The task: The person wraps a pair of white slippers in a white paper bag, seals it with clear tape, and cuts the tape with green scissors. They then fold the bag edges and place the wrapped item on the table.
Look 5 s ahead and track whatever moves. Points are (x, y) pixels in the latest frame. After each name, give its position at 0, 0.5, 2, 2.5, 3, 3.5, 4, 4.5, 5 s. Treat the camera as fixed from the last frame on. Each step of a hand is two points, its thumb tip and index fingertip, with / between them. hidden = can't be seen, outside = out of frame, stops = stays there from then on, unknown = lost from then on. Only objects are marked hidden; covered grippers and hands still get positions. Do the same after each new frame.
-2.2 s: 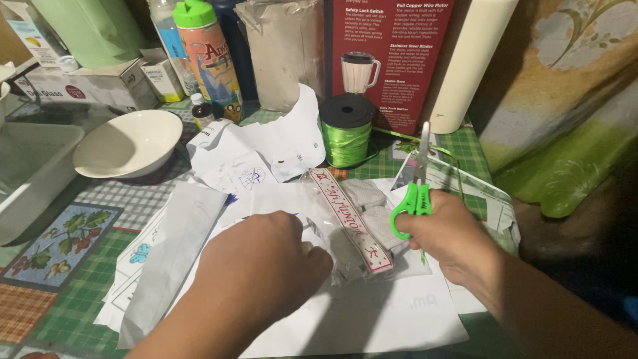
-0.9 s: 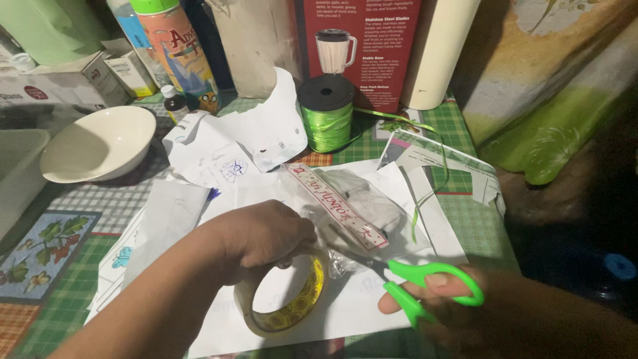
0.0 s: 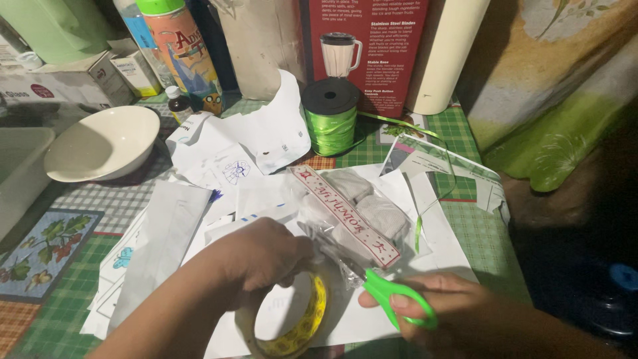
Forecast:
green-handled scissors: (377, 284) (450, 269) (450, 317) stops
roll of clear tape: (285, 312) hidden (263, 352) (263, 352) (263, 352) (220, 351) (135, 294) (121, 280) (121, 280)
white slippers in clear plastic pack: (349, 217) (349, 217) (340, 242) (328, 235) (339, 203) (418, 199) (360, 263) (297, 272) (314, 258)
white wrapping paper sheet with blue letters: (334, 269) (334, 269) (334, 269) (334, 269) (334, 269) (334, 269) (334, 269) (287, 256) (306, 252)
left hand: (302, 267)/(303, 269) (292, 267)/(284, 259) (303, 175)/(285, 177) (274, 248)/(283, 237) (276, 279)/(260, 264) (215, 302)/(233, 281) (186, 252)/(154, 206) (236, 174)/(228, 189) (229, 157)/(272, 188)
right hand: (405, 303)/(385, 310) (469, 310)/(469, 298) (400, 175)/(354, 180) (387, 232)/(359, 235) (402, 213)/(392, 211) (462, 234)/(446, 234) (417, 233)/(409, 214) (317, 302)/(300, 190) (319, 290)/(299, 179)

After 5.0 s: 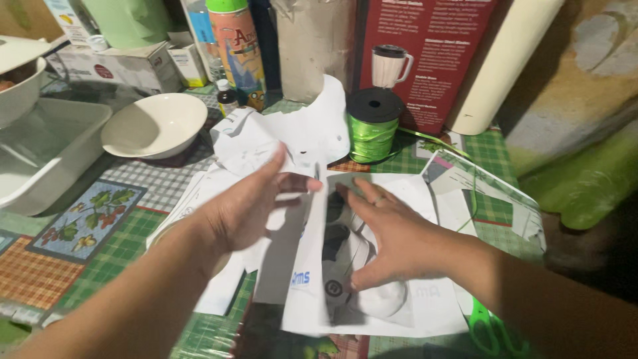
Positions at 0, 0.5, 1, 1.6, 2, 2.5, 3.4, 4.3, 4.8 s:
roll of clear tape: (184, 249) (184, 249) (184, 249) (184, 249) (184, 249) (184, 249) (148, 272) outside (86, 284)
white slippers in clear plastic pack: (364, 259) (391, 256) (392, 255) (394, 255) (394, 255) (389, 237) (374, 268) (368, 282) (368, 282)
white wrapping paper sheet with blue letters: (344, 254) (355, 248) (367, 251) (367, 254) (365, 259) (364, 256) (334, 266) (322, 290) (322, 290)
left hand: (277, 154)/(310, 189) (352, 221)/(335, 186) (365, 206)/(354, 178) (365, 221)/(346, 182) (368, 231)/(350, 201) (373, 242)/(356, 194) (140, 299)/(169, 267) (142, 291)/(209, 276) (196, 215)/(238, 219)
right hand: (352, 293)/(340, 183) (374, 264)/(348, 198) (366, 273)/(380, 178) (425, 240)/(440, 236) (413, 207)/(425, 196) (375, 279)/(380, 234) (344, 274)/(354, 220) (281, 220)/(255, 181) (314, 219)/(303, 200)

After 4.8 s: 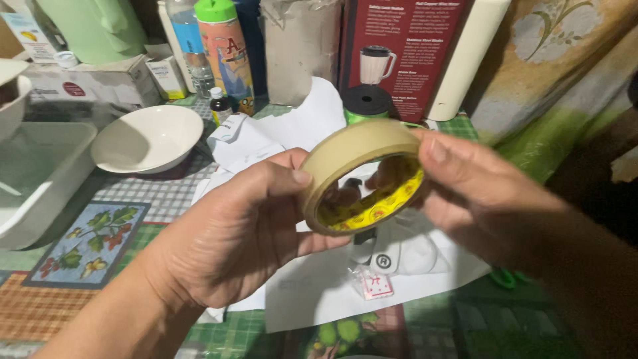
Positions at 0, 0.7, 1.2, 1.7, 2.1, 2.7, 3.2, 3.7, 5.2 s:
roll of clear tape: (363, 177) (434, 158) (429, 163) (428, 160) (435, 154) (440, 165) (449, 162) (449, 151) (416, 156)
left hand: (303, 178)/(330, 181) (399, 169)/(409, 182) (398, 169)/(403, 191) (403, 158)/(400, 193) (419, 173)/(435, 174) (433, 134)/(402, 150) (423, 137)/(421, 173) (426, 121)/(423, 162) (395, 124)/(378, 175)
right hand: (408, 165)/(371, 164) (442, 181)/(428, 174) (450, 172)/(428, 176) (442, 166)/(427, 165) (452, 131)/(431, 120) (453, 192)/(425, 199) (456, 156)/(436, 183) (471, 171)/(431, 173) (437, 161)/(440, 161)

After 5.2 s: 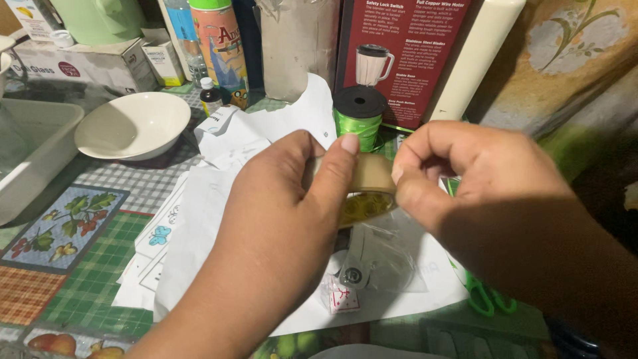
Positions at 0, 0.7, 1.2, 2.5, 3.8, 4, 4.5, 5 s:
green-handled scissors: (482, 291) (482, 291) (482, 291) (469, 278) outside outside outside outside
roll of clear tape: (359, 189) (335, 280) outside outside outside outside outside outside
left hand: (348, 148)/(329, 201) (314, 202)/(309, 236) (302, 265)/(321, 325) outside outside outside outside outside
right hand: (401, 188)/(406, 188) (388, 232)/(362, 150) (356, 304)/(348, 296) (458, 318)/(479, 293) outside outside outside outside

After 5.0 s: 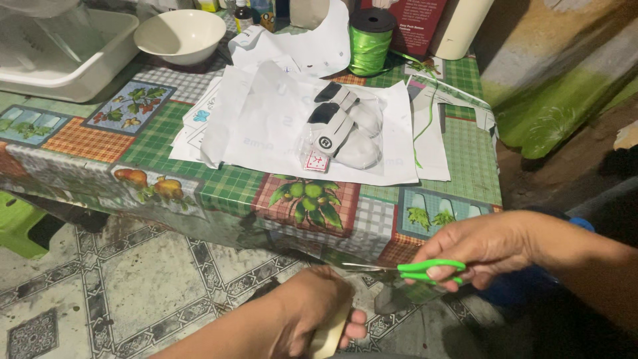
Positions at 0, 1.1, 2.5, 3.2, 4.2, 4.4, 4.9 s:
green-handled scissors: (411, 269) (408, 196) (518, 205) (493, 191) (452, 196) (431, 203) (401, 212)
roll of clear tape: (330, 329) (374, 345) (396, 319) (414, 274) hidden hidden (388, 333)
left hand: (349, 292)/(356, 289) (392, 303)/(383, 284) (409, 265)/(414, 275) (436, 227)/(438, 238) (459, 278)/(468, 283) (462, 283)/(472, 287) (408, 282)/(413, 289)
right hand: (433, 275)/(414, 282) (410, 226)/(407, 189) (533, 212)/(497, 203) (515, 174)/(474, 199) (450, 216)/(431, 186) (438, 231)/(412, 210) (420, 223)/(411, 198)

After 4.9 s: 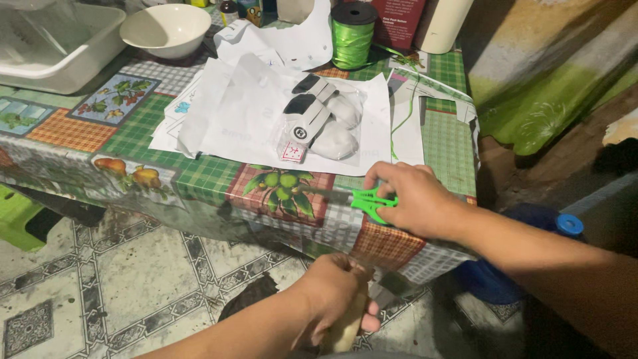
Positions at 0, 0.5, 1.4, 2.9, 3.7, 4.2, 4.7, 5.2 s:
green-handled scissors: (363, 200) (451, 245) (427, 281) (294, 159) (322, 259) (358, 261) (403, 195) (401, 210)
roll of clear tape: (346, 319) (352, 315) (332, 334) (237, 301) (238, 300) (167, 278) (207, 133) (213, 132)
left hand: (368, 269)/(374, 278) (370, 274)/(373, 277) (352, 291)/(362, 295) (276, 251)/(280, 253) (279, 257)/(286, 259) (227, 240)/(228, 244) (240, 163)/(253, 113) (317, 128)/(324, 167)
right hand: (383, 213)/(374, 187) (451, 264)/(428, 256) (449, 297)/(429, 297) (296, 187)/(308, 156) (331, 278)/(322, 280) (369, 288)/(354, 270) (415, 225)/(397, 188) (418, 256)/(396, 204)

